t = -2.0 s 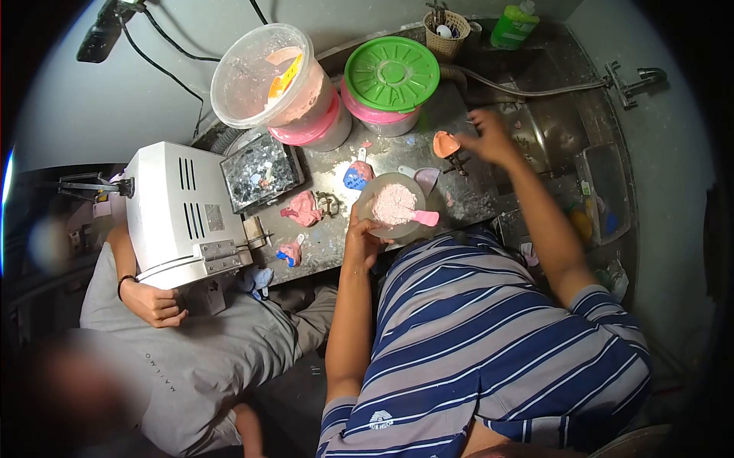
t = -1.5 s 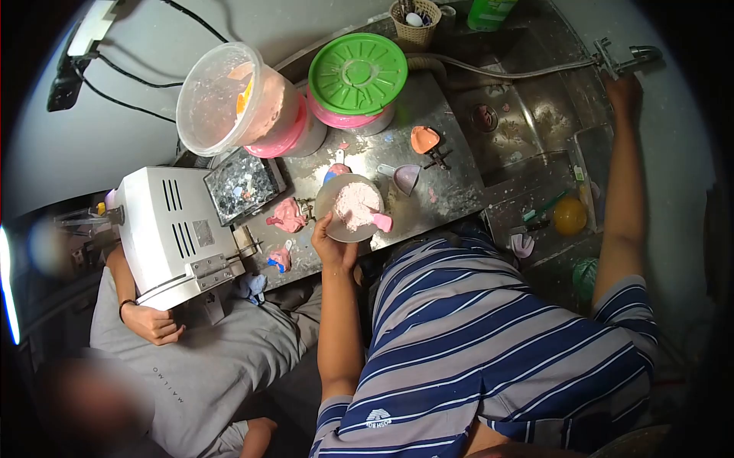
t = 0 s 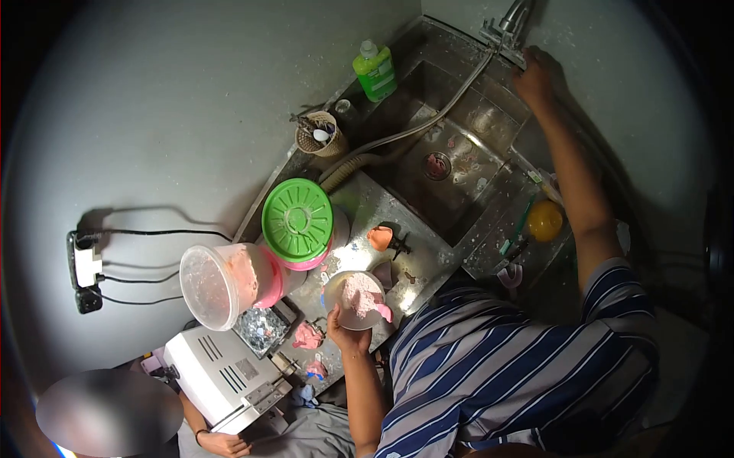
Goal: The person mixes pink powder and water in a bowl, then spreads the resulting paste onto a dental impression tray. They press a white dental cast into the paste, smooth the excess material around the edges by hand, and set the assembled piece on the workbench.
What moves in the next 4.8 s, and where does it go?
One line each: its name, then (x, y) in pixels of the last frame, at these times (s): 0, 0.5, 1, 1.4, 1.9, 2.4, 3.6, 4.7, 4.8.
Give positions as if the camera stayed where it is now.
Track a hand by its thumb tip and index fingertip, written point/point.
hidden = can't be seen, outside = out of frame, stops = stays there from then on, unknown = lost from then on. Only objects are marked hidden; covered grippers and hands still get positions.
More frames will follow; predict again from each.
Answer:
clear plastic mixing bowl: (354, 300) (416, 207) (490, 93) (482, 91) (483, 109) (483, 119) (465, 152) (457, 148) (458, 150)
pink spatula: (381, 308) (440, 229) (497, 96) (488, 97) (484, 107) (485, 110) (466, 150) (458, 157) (464, 144)
left hand: (335, 306)/(344, 286) (389, 207)/(402, 190) (470, 76)/(484, 85) (459, 74)/(478, 81) (463, 88)/(476, 94) (463, 100)/(473, 105) (445, 132)/(455, 134) (436, 135)/(445, 135) (439, 138)/(444, 137)
right hand: (515, 66)/(526, 47) (507, 87)/(512, 75) (510, 97)/(509, 95) (500, 104)/(499, 102) (494, 107)/(496, 105) (495, 122)/(495, 120) (474, 158)/(476, 154) (466, 156)/(470, 154) (468, 157)/(473, 155)

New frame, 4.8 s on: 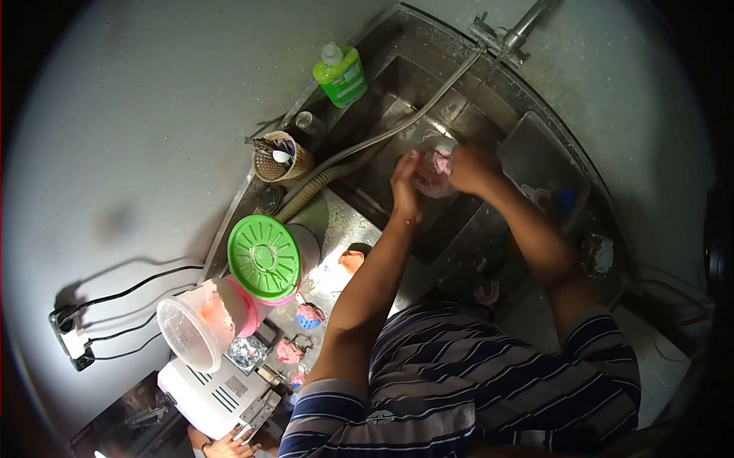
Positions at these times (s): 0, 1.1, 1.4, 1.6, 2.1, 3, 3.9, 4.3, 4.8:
clear plastic mixing bowl: (436, 167) (399, 225) (371, 242) (392, 243) (364, 252) (380, 247) (374, 255) stops
pink spatula: (443, 164) (411, 222) (404, 214) (406, 225) (385, 242) (389, 230) (387, 225) (369, 252) (372, 238)
left hand: (414, 156)/(420, 151) (375, 228)/(376, 204) (339, 244)/(350, 222) (378, 247)/(373, 220) (335, 262)/(333, 233) (363, 251)/(353, 222) (353, 269)/(336, 238) (344, 259)/(336, 230) (353, 256)/(349, 227)
right hand: (447, 179)/(452, 175) (421, 229)/(429, 222) (421, 230)/(423, 212) (405, 234)/(425, 226) (392, 259)/(400, 249) (401, 232)/(408, 231) (395, 227)/(402, 228) (381, 254)/(388, 241) (384, 261)/(386, 259)

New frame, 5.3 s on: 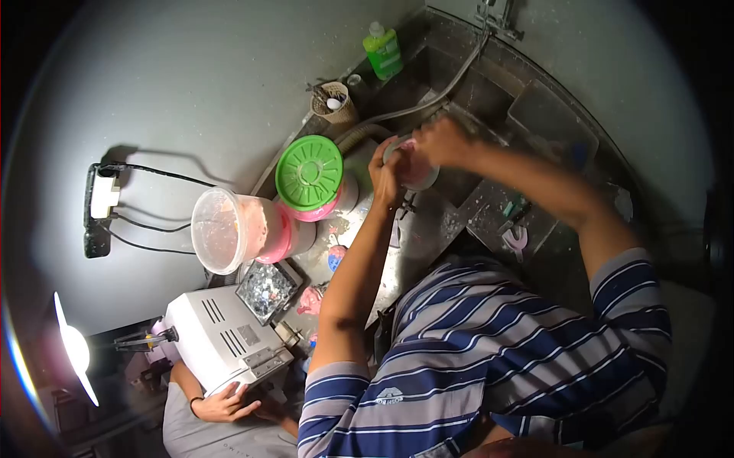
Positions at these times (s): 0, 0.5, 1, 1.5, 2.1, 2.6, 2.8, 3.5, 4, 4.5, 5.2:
clear plastic mixing bowl: (412, 163) (393, 151) (399, 165) (411, 173) (403, 160) (409, 154) (405, 152) (403, 159) (399, 157) (400, 162) (404, 164)
pink spatula: (411, 144) (415, 160) (415, 168) (411, 171) (397, 174) (426, 144) (425, 143) (420, 139) (417, 136) hidden hidden
left hand: (397, 153)/(396, 140) (377, 143)/(375, 131) (378, 158)/(375, 145) (381, 158)/(382, 147) (377, 155)/(378, 146) (390, 147)/(386, 134) (387, 150)/(386, 138) (386, 150)/(385, 141) (387, 152)/(384, 143) (383, 154)/(381, 143) (394, 155)/(392, 149)
right hand: (425, 152)/(422, 144) (422, 173)/(427, 170) (421, 170)/(423, 173) (409, 167)/(415, 167) (415, 178)/(426, 175) (417, 158)/(428, 163) (409, 173)/(419, 170) (428, 168)/(424, 158) (420, 156)/(425, 153) (414, 177)/(418, 174) (415, 184)/(416, 185)

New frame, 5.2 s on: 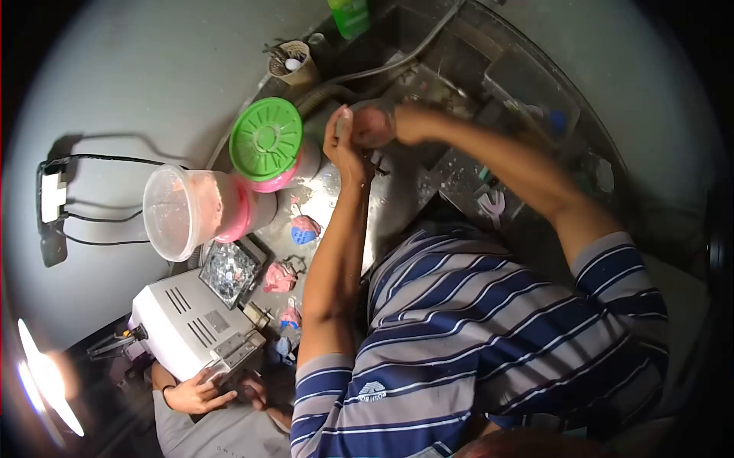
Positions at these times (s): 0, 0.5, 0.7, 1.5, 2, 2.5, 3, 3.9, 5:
clear plastic mixing bowl: (370, 124) (369, 127) (364, 125) (384, 115) (371, 106) (372, 122) (365, 136) (338, 176) (271, 224)
pink spatula: hidden (388, 107) (387, 104) (383, 93) (382, 108) (384, 120) (390, 167) (359, 199) (321, 200)
left hand: (359, 114)/(357, 109) (355, 114)/(354, 110) (350, 103)/(348, 96) (366, 118)/(356, 101) (363, 98)/(348, 84) (360, 117)/(348, 105) (347, 132)/(337, 119) (326, 188)/(307, 169) (259, 247)/(237, 224)
right hand: (382, 146)/(384, 147) (388, 144)/(384, 136) (390, 135)/(393, 135) (396, 112)/(403, 110) (406, 102)/(404, 97) (399, 145)/(388, 143) (425, 182)/(398, 160) (384, 191)/(377, 189) (356, 204)/(339, 201)

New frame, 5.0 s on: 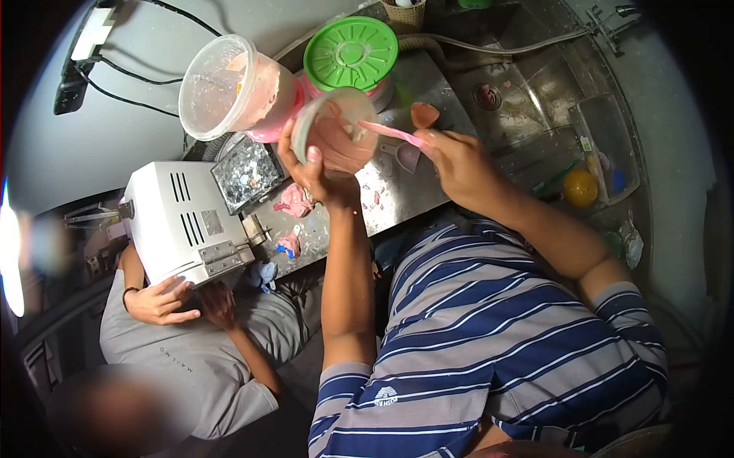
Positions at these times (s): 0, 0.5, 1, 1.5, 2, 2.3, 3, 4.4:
clear plastic mixing bowl: (336, 133) (351, 153) (356, 184) stops
pink spatula: (397, 134) (380, 181) (444, 140) (453, 111) (450, 97) (449, 93) (370, 172) (393, 177)
dental cast with orange tray on metal hinge: (424, 116) (424, 116) (424, 116) (422, 114) (422, 108) (431, 107) (310, 212) (495, 86)
left hand: (311, 152)/(292, 120) (303, 179)/(321, 144) (329, 205)/(338, 211) (431, 130)/(407, 108) (434, 123)/(415, 107) (441, 126)/(423, 96) (341, 229)/(314, 190) (518, 111)/(477, 78)
right hand: (432, 154)/(415, 143) (399, 180)/(390, 200) (459, 145)/(452, 159) (463, 118)/(466, 122) (466, 105)/(459, 96) (464, 88)/(468, 102) (372, 171)/(392, 175) (537, 158)/(550, 71)

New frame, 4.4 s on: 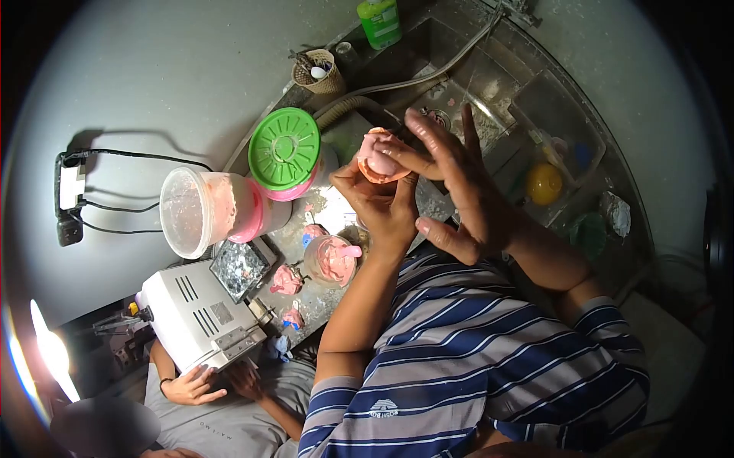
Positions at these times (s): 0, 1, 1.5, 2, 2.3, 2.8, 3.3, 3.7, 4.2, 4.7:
dental cast with orange tray on metal hinge: (383, 158) (362, 162) (350, 164) (362, 180) (358, 190) (358, 207) (339, 199) (334, 202) (324, 203) (350, 196)
left hand: (417, 167)/(366, 156) (398, 172)/(353, 158) (387, 171)/(340, 164) (382, 196)/(363, 181) (375, 211)/(361, 184) (367, 235)/(360, 174) (356, 226)/(346, 184) (345, 222)/(335, 176) (342, 229)/(329, 177) (363, 218)/(347, 193)
right hand: (427, 220)/(414, 127) (407, 221)/(384, 106) (391, 234)/(364, 120) (408, 217)/(362, 99) (395, 215)/(336, 104) (398, 250)/(294, 162) (407, 248)/(322, 184) (387, 229)/(302, 170) (381, 234)/(306, 160) (378, 207)/(309, 148)

